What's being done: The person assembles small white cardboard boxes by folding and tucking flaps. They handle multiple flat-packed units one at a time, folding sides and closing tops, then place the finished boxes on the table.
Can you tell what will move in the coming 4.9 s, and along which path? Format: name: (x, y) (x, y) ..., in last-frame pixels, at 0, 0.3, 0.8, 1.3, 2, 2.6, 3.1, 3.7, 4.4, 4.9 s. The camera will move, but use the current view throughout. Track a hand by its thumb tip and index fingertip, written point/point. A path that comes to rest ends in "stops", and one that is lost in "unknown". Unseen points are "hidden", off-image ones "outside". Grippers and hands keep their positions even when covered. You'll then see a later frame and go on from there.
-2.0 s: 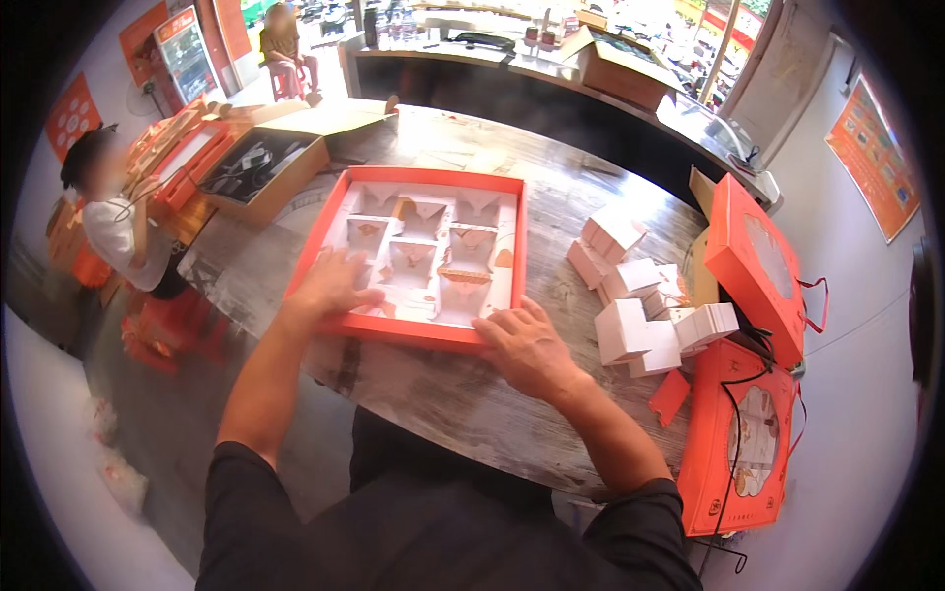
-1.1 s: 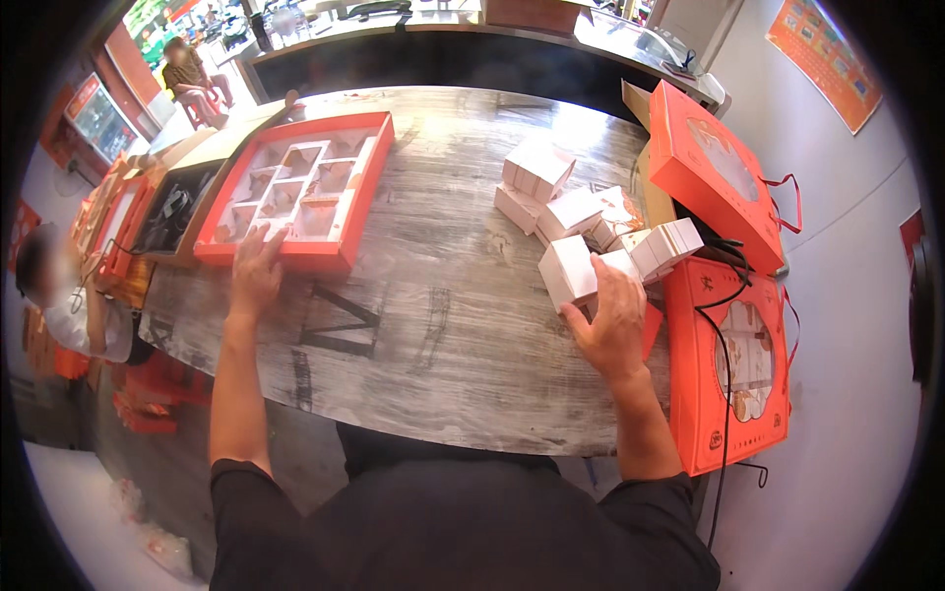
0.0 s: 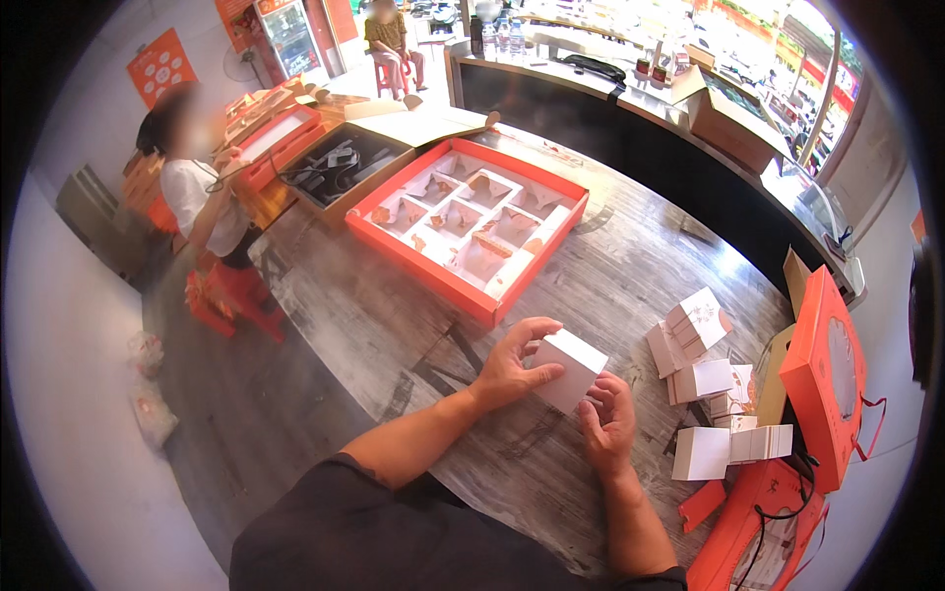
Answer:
small white cardboard box: (567, 369) (568, 370) (569, 373) (572, 367) (578, 383) (577, 376) (578, 366) (561, 358) (569, 351) (559, 339)
left hand: (559, 372)/(557, 325) (562, 366)/(560, 326) (566, 373)/(566, 330) (557, 351)/(556, 324) (554, 383)/(557, 360) (551, 364)/(553, 350) (556, 382)/(556, 329) (540, 345)/(536, 315) (552, 367)/(547, 330) (536, 341)/(528, 301)
right hand: (580, 405)/(596, 381) (583, 402)/(598, 377) (583, 405)/(601, 372) (613, 404)/(631, 362) (622, 405)/(632, 373) (605, 392)/(632, 374) (634, 389)/(624, 383) (578, 411)/(584, 385) (573, 401)/(584, 379) (661, 376)/(703, 347)

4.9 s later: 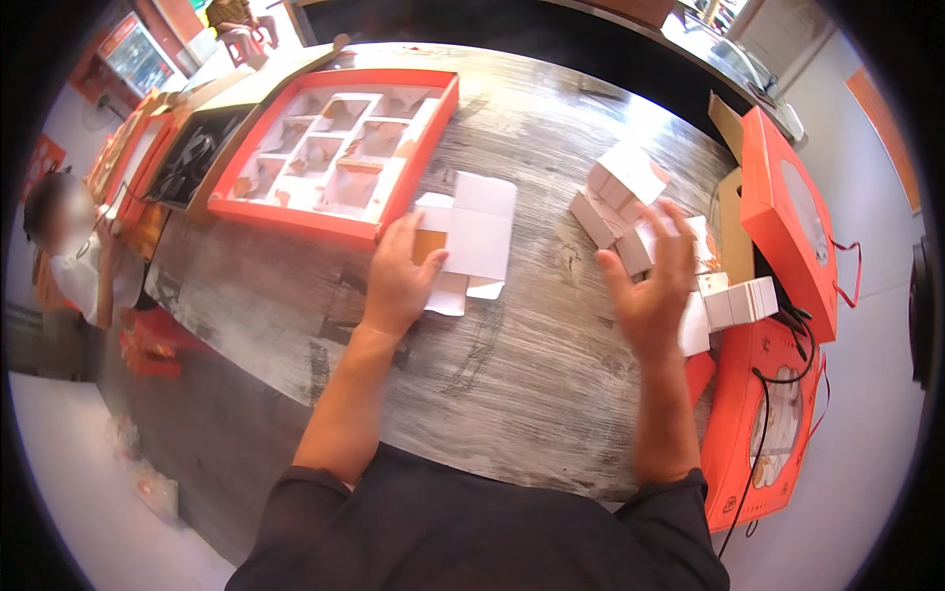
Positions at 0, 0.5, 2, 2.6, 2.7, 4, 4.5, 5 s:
small white cardboard box: (470, 241) (472, 240) (438, 205) stops
small white cardboard box: (647, 244) (686, 248) (490, 285) (525, 267) (525, 268) (528, 276) (504, 283) (516, 267)
left hand: (444, 252)/(420, 210) (482, 292)/(482, 268) (497, 309)/(475, 265) (472, 281)/(476, 249) (473, 281)/(476, 249) (483, 291)/(477, 238) (463, 299)/(471, 239) (482, 292)/(473, 228)
right hand: (603, 251)/(646, 207) (679, 250)/(722, 205) (519, 317)/(526, 275) (545, 303)/(560, 255) (547, 302)/(562, 253) (548, 305)/(570, 241) (528, 314)/(542, 257) (542, 310)/(557, 256)

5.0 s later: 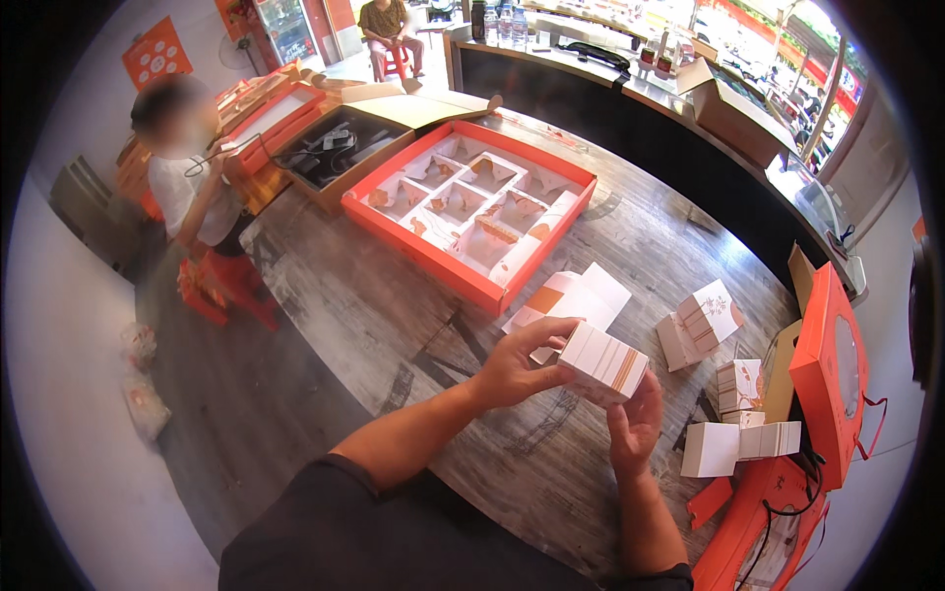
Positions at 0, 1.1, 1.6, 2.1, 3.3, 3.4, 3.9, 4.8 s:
small white cardboard box: (602, 363) (609, 363) (615, 363) (618, 367) (625, 375) (624, 375) (624, 367) (658, 403)
left hand: (572, 376)/(580, 321) (569, 372)/(578, 323) (569, 371)/(579, 335) (564, 380)/(576, 336) (571, 379)/(581, 338) (572, 386)/(578, 347) (564, 371)/(557, 348) (544, 377)/(554, 352)
right hand: (612, 405)/(636, 364) (616, 396)/(634, 401) (626, 395)/(637, 401) (632, 396)/(642, 403) (634, 405)/(668, 368) (630, 403)/(665, 370) (620, 395)/(646, 364) (619, 400)/(612, 372)

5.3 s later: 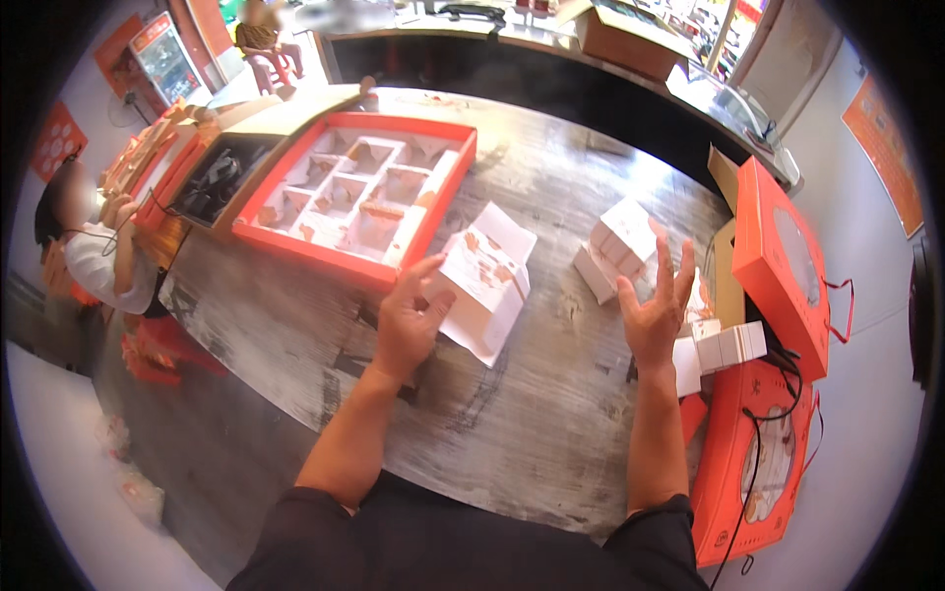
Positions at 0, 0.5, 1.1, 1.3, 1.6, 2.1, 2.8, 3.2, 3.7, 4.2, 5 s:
small white cardboard box: (481, 288) (413, 280) stops
small white cardboard box: (625, 235) (629, 248) (616, 254) (552, 282) (520, 322) (515, 319) (519, 335) (527, 331) (526, 322) (521, 325) (530, 334)
left hand: (451, 295)/(442, 258) (440, 291)/(446, 268) (460, 306)/(445, 268) (476, 327)/(456, 273) (480, 355)/(477, 300) (473, 335)/(475, 292) (484, 362)/(484, 314) (479, 352)/(480, 297) (483, 348)/(477, 282) (467, 329)/(454, 273) (471, 326)/(459, 298)
right hand: (625, 283)/(656, 245) (615, 287)/(644, 269) (614, 289)/(638, 255) (571, 326)/(590, 277) (541, 346)/(572, 289) (545, 349)/(552, 301) (546, 371)/(573, 323) (555, 352)/(575, 329) (556, 340)/(576, 334) (560, 341)/(583, 322) (564, 336)/(584, 311)

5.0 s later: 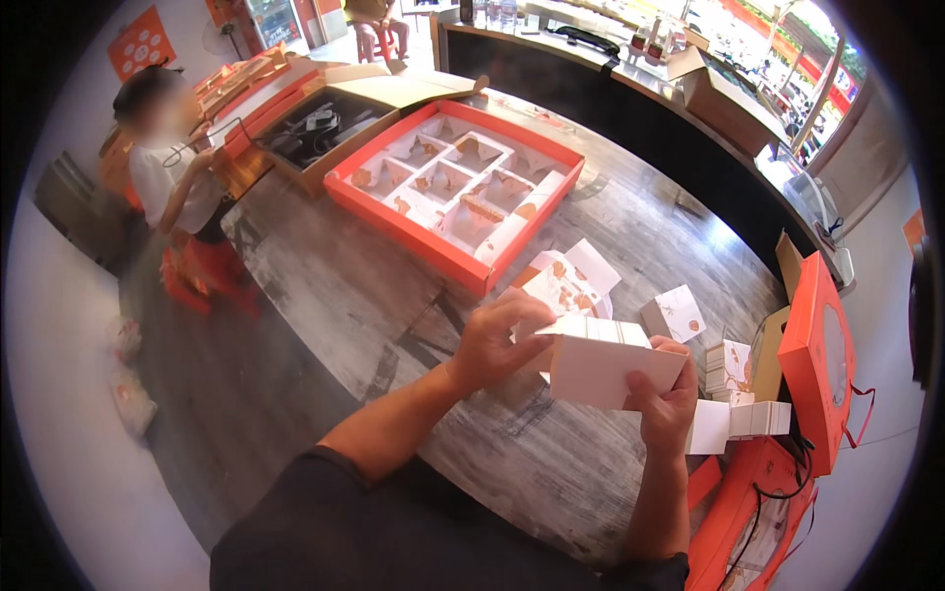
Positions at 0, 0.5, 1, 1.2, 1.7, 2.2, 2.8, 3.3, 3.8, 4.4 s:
small white cardboard box: (602, 362) (600, 371) (602, 351) (599, 325) (597, 347) (572, 326) (580, 313) (575, 309) (558, 314) (559, 317)
small white cardboard box: (672, 316) (672, 316) (672, 316) (672, 316) (672, 316) (672, 316) (672, 316) (672, 316) (672, 316) (723, 326)
left hand: (546, 340)/(543, 311) (550, 349)/(558, 331) (563, 370)/(564, 324) (556, 351)/(553, 304) (577, 383)/(571, 335) (569, 370)/(578, 347) (552, 346)/(562, 329) (539, 337)/(532, 289) (527, 325)/(535, 298) (550, 340)/(550, 324)
right hand: (628, 372)/(650, 354) (636, 359)/(661, 347) (636, 382)/(675, 335) (642, 369)/(690, 326) (580, 379)/(631, 341) (605, 385)/(636, 337) (593, 373)/(608, 362) (585, 371)/(596, 362) (649, 342)/(686, 318) (645, 344)/(686, 327)

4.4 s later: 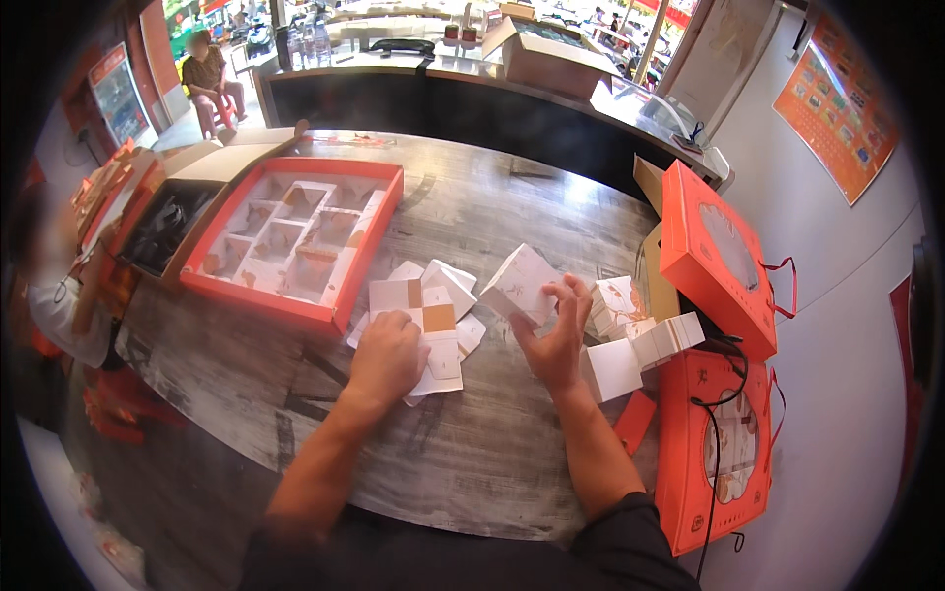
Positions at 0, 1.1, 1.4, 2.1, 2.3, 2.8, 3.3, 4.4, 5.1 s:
small white cardboard box: (418, 328) (382, 294) stops
small white cardboard box: (523, 288) (443, 338) (444, 337) (438, 333) (441, 333) (450, 334) (458, 342) (453, 352) (453, 350)
left hand: (421, 352)/(415, 337) (438, 382)/(420, 296) (440, 382)/(419, 297) (459, 381)/(430, 306) (458, 379)/(432, 305) (458, 373)/(428, 306) (436, 361)/(425, 312) (422, 373)/(434, 318) (419, 370)/(429, 318)
right hand: (514, 319)/(548, 288) (464, 390)/(490, 317) (460, 386)/(482, 318) (460, 381)/(481, 332) (462, 378)/(485, 331) (489, 367)/(502, 321) (529, 354)/(532, 310) (525, 356)/(533, 323) (499, 373)/(528, 320)

